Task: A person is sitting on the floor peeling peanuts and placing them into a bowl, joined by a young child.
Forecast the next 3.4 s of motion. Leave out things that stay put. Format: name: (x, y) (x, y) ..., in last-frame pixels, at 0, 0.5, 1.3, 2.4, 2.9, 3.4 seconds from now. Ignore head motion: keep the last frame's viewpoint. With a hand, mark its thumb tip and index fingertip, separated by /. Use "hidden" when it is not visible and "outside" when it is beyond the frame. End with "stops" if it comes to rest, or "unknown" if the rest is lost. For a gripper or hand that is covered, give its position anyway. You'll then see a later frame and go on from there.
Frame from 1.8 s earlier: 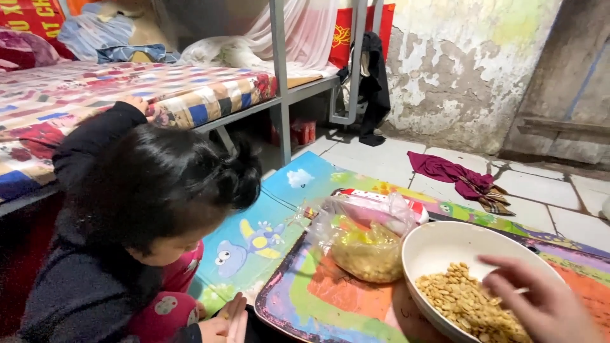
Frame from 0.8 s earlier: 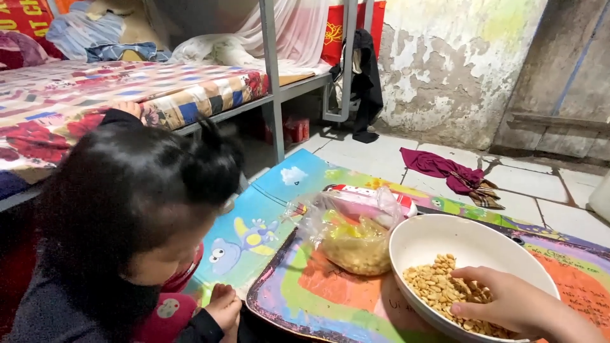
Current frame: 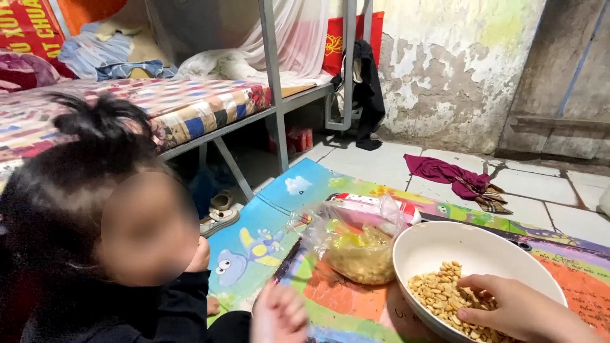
left hand: (272, 280)/(270, 304) (444, 284)/(436, 270) (446, 304)/(453, 294) (441, 304)/(449, 286) (402, 287)/(404, 260) (315, 314)/(314, 305)
right hand: (460, 315)/(460, 292) (476, 311)/(466, 299) (488, 313)/(469, 297) (479, 302)/(477, 303) (469, 302)/(473, 304) (463, 309)/(461, 286)

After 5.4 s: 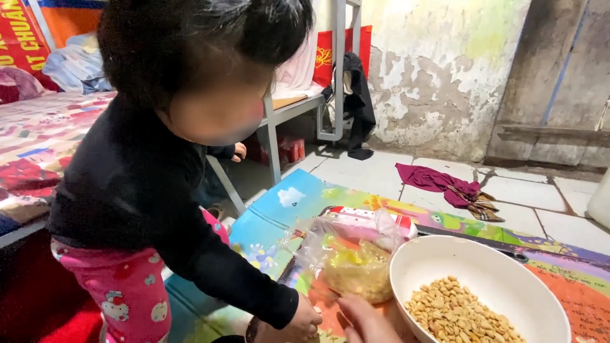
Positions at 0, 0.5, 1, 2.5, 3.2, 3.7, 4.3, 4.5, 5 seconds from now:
small handful of peeled peanuts: (327, 337) (318, 333) (309, 328) (315, 329) stops
right hand: (350, 318)/(338, 305) (325, 325)/(319, 301) (323, 300)/(313, 313) (451, 299)/(443, 296) (497, 342)/(483, 329) (484, 309)/(471, 291) (485, 312)/(478, 301) (492, 285)/(479, 278) outside/(466, 308)

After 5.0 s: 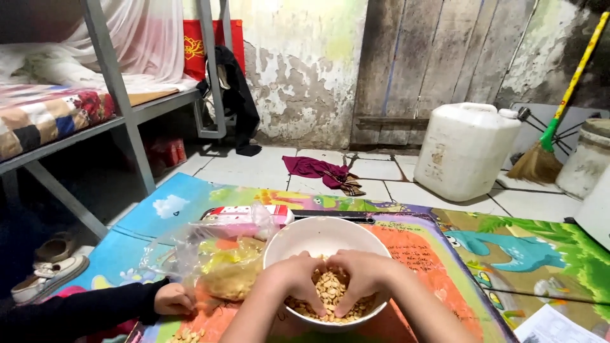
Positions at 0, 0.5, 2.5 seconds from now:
left hand: (315, 317)/(323, 275) (326, 269)/(321, 271) (325, 272)/(325, 272)
right hand: (345, 316)/(329, 273) (340, 271)/(339, 270) unknown

